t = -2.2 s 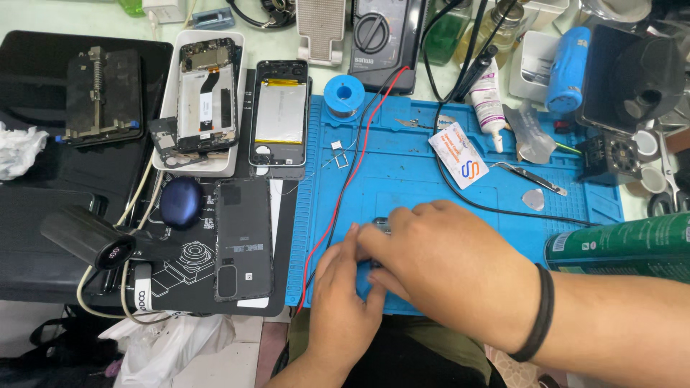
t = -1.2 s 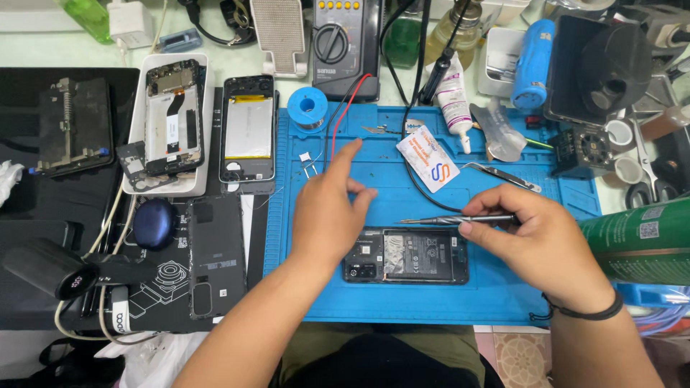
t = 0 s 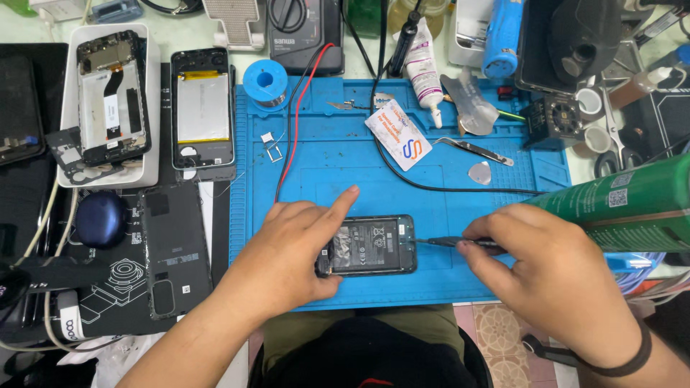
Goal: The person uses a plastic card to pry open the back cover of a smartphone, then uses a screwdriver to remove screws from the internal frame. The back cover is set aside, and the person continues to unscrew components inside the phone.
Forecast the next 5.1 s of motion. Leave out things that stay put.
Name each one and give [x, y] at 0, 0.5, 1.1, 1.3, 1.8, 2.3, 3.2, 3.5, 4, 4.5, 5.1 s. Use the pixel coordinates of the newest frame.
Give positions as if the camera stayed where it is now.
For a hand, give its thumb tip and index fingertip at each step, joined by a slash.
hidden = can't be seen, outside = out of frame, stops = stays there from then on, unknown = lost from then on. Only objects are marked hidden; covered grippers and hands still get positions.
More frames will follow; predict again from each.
precision screwdriver: [470, 244] [439, 242] [439, 241] [438, 241] [438, 241] [467, 240] [421, 234] [423, 235] hidden hidden [455, 208]
opened smartphone with black battery: [356, 247] [347, 247] [345, 250] [345, 250] [347, 249] [356, 247] [346, 246] [345, 246] [364, 236] [383, 225] [354, 233]
left hand: [334, 283]/[356, 190] [381, 320]/[385, 261] [390, 339]/[390, 263] [391, 335]/[390, 263] [393, 272]/[382, 242] [347, 187]/[347, 178] [410, 285]/[395, 242] [405, 289]/[389, 247] unknown
right hand: [466, 252]/[477, 242] [438, 246]/[455, 239] [418, 261]/[411, 234] [420, 260]/[400, 230] [446, 253]/[434, 240] [460, 250]/[461, 230] [437, 250]/[443, 240] [442, 253]/[440, 236] [433, 208]/[413, 180] [429, 228]/[399, 202] [455, 226]/[460, 210]

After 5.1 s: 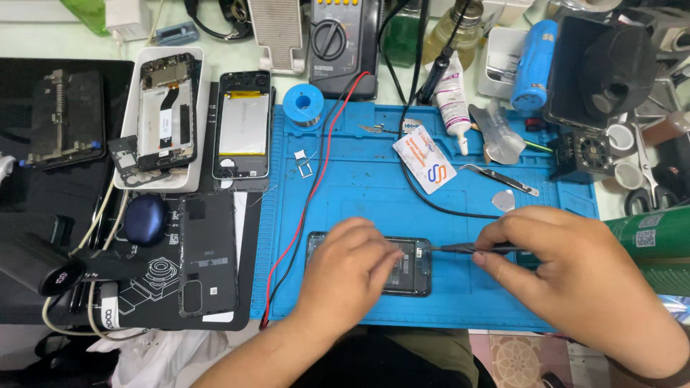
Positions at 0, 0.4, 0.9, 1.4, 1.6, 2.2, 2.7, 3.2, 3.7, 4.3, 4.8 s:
precision screwdriver: [480, 249] [479, 250] [442, 251] [442, 251] [442, 251] [482, 249] [451, 238] [434, 238] [458, 235] [477, 242] [476, 280]
left hand: [398, 257]/[395, 251] [371, 210]/[370, 192] [421, 280]/[407, 255] [418, 282]/[405, 256] [418, 283]/[405, 257] [412, 259]/[406, 246] [416, 276]/[405, 245] [412, 281]/[402, 248] [415, 280]/[404, 246] [364, 202]/[363, 194] [419, 313]/[421, 270]
right hand: [479, 269]/[485, 252] [468, 258]/[476, 244] [449, 256]/[473, 244] [449, 252]/[451, 234] [455, 261]/[459, 232] [477, 257]/[486, 242] [446, 243]/[461, 236] [436, 238]/[416, 210] [445, 253]/[443, 219] [471, 253]/[476, 240] [475, 288]/[482, 278]

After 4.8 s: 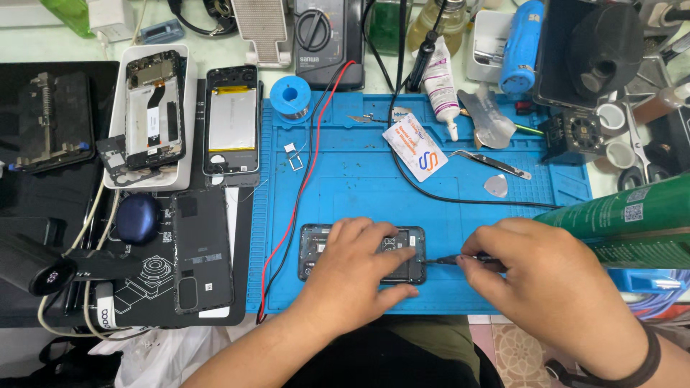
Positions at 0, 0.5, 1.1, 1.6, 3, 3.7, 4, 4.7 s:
precision screwdriver: [466, 260] [433, 260] [431, 261] [432, 257] [436, 281] [438, 283] [440, 284] [470, 272]
left hand: [411, 295]/[411, 253] [412, 292]/[413, 254] [412, 293]/[411, 253] [413, 293]/[411, 253] [408, 294]/[404, 263] [415, 307]/[406, 270] [418, 297]/[411, 273] [357, 173]/[358, 158]
right hand: [466, 267]/[472, 257] [440, 266]/[470, 260] [451, 270]/[466, 254] [449, 261]/[435, 237] [456, 309]/[465, 292] [452, 305]/[438, 279] [474, 304]/[449, 284] [467, 284]/[472, 270]

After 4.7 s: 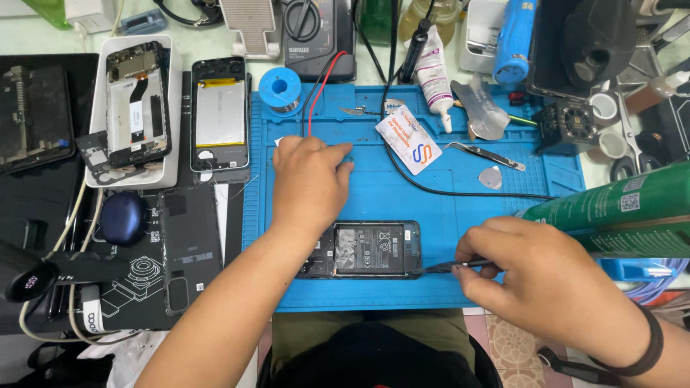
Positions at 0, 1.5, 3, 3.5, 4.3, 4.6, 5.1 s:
precision screwdriver: [466, 265] [408, 268] [464, 261] [453, 240] [387, 257] [380, 255] [381, 261]
left hand: [349, 167]/[351, 152] [406, 287]/[393, 263] [406, 283]/[402, 271] [344, 178]/[342, 171] [326, 281]/[314, 249] [327, 281]/[319, 242] [330, 282]/[330, 257]
right hand: [462, 277]/[467, 263] [426, 295]/[442, 271] [468, 276]/[472, 257] [458, 248]/[465, 234] [394, 266]/[400, 252] [390, 266]/[391, 250] [387, 271]/[393, 256]

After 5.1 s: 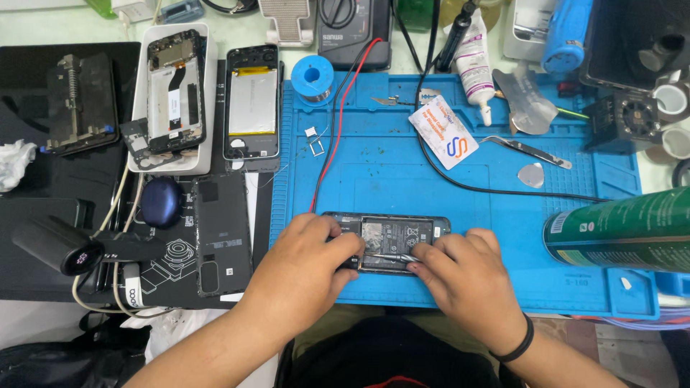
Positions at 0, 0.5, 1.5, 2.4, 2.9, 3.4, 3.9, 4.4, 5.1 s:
precision screwdriver: [405, 259] [412, 250] hidden [332, 264] hidden hidden hidden hidden [429, 246]
opened smartphone with black battery: [386, 244] [386, 242] [367, 234] [374, 238] [355, 235] [342, 232] [342, 230] [345, 232] [371, 239]
small black inner frame cover: [348, 261] [338, 277] [324, 280] [318, 280] [318, 280] hidden hidden hidden [319, 286]
left hand: [352, 277]/[354, 252] [348, 298]/[348, 286] [342, 299]/[339, 285] [340, 301]/[336, 288] [338, 302]/[338, 287] [337, 302]/[337, 281] [339, 299]/[339, 283] [337, 301]/[335, 282] [327, 273]/[323, 259]
right hand: [411, 269]/[417, 254] [423, 266]/[424, 244] [344, 280]/[351, 274] [341, 271]/[355, 262] [349, 283]/[341, 275] [335, 288]/[308, 268] [334, 287]/[311, 270] [343, 298]/[314, 278] [428, 256]/[426, 242]

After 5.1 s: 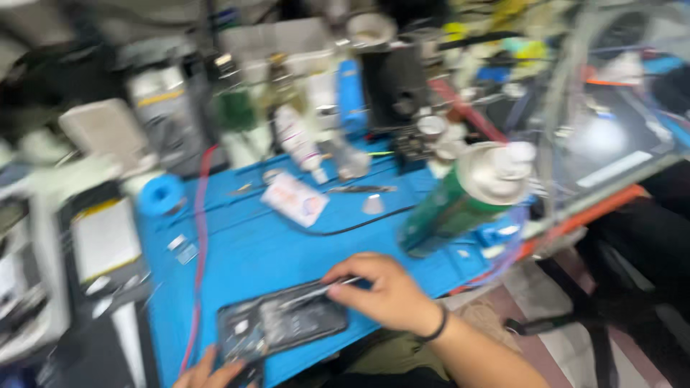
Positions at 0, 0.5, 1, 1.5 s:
precision screwdriver: [332, 286] [348, 274] [364, 261] [373, 255]
small black inner frame cover: [248, 375] [253, 366] [259, 357] [264, 348]

